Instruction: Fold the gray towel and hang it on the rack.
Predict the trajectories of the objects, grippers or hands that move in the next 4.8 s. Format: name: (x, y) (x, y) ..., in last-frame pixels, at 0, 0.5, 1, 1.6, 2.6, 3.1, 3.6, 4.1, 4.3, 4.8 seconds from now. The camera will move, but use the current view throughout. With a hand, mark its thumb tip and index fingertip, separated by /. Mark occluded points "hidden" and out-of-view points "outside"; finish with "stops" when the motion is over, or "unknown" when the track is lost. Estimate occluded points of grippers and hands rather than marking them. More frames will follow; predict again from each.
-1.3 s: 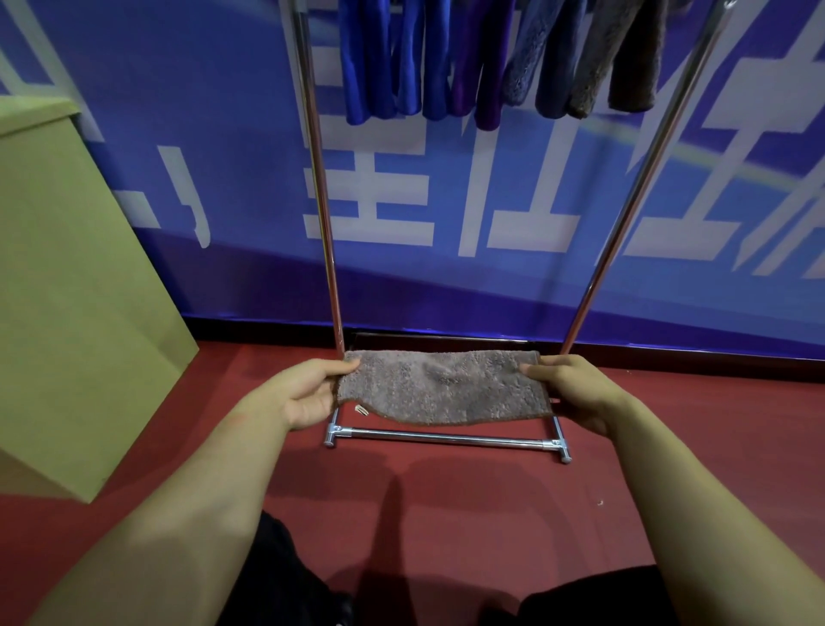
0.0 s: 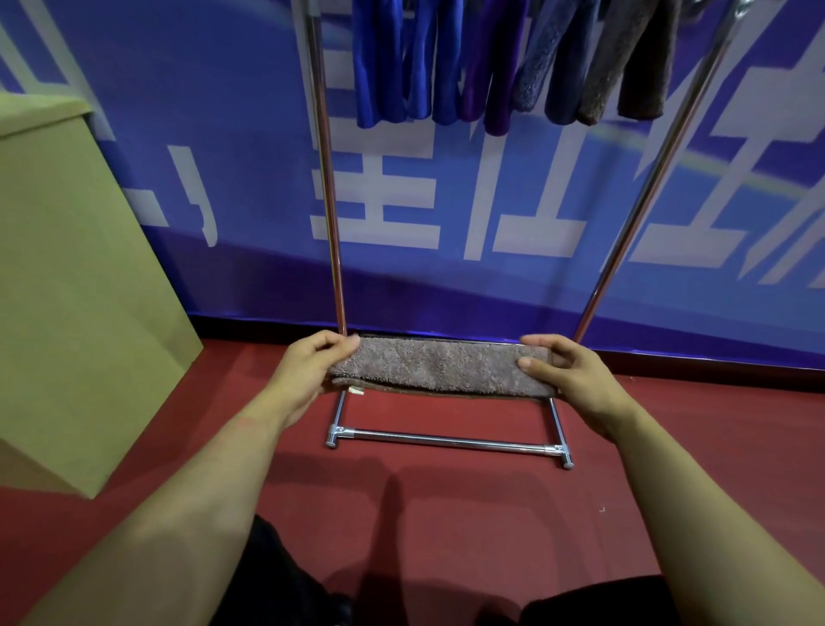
gray towel: (445, 367) (435, 371) (411, 416) (410, 419) (430, 400) (427, 396) (437, 389) (437, 379) (448, 377) (445, 375)
left hand: (359, 340)/(354, 349) (385, 328)/(377, 316) (432, 379)/(428, 360) (389, 331)/(379, 320) (431, 356)/(431, 356) (440, 356)/(425, 341) (443, 362)/(434, 330) (436, 347)/(428, 318) (430, 345)/(418, 321) (442, 346)/(454, 355)
right hand: (520, 365)/(518, 348) (505, 425)/(511, 417) (417, 426)/(416, 382) (416, 420)/(409, 406) (439, 386)/(448, 340) (441, 379)/(444, 373) (453, 355)/(451, 352) (439, 370)/(436, 350) (452, 365)/(453, 358) (455, 349)/(438, 350)

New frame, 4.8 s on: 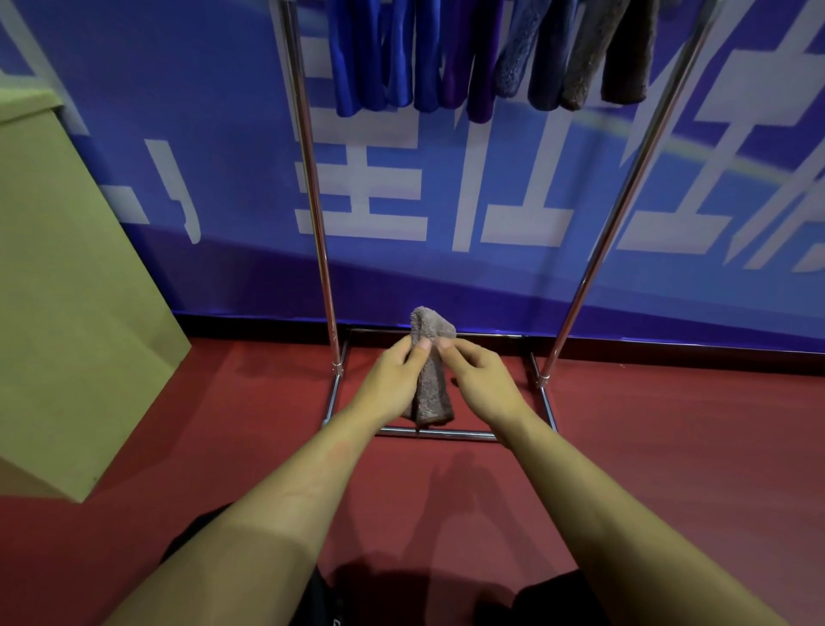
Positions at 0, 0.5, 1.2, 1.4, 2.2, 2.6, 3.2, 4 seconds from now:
gray towel: (432, 367) (436, 361) (443, 355) (448, 349) (619, 161) outside (696, 2) outside
left hand: (428, 338)/(441, 346) (435, 331)/(434, 317) (428, 359)/(440, 327) (436, 354)/(447, 320) (596, 131)/(588, 160) outside (655, 23)/(668, 0) (649, 32)/(642, 46)
right hand: (441, 341)/(425, 342) (425, 336)/(419, 332) (439, 351)/(434, 351) (454, 350)/(449, 360) (654, 149)/(638, 156) outside (733, 39)/(705, 28) (722, 6)/(703, 13)

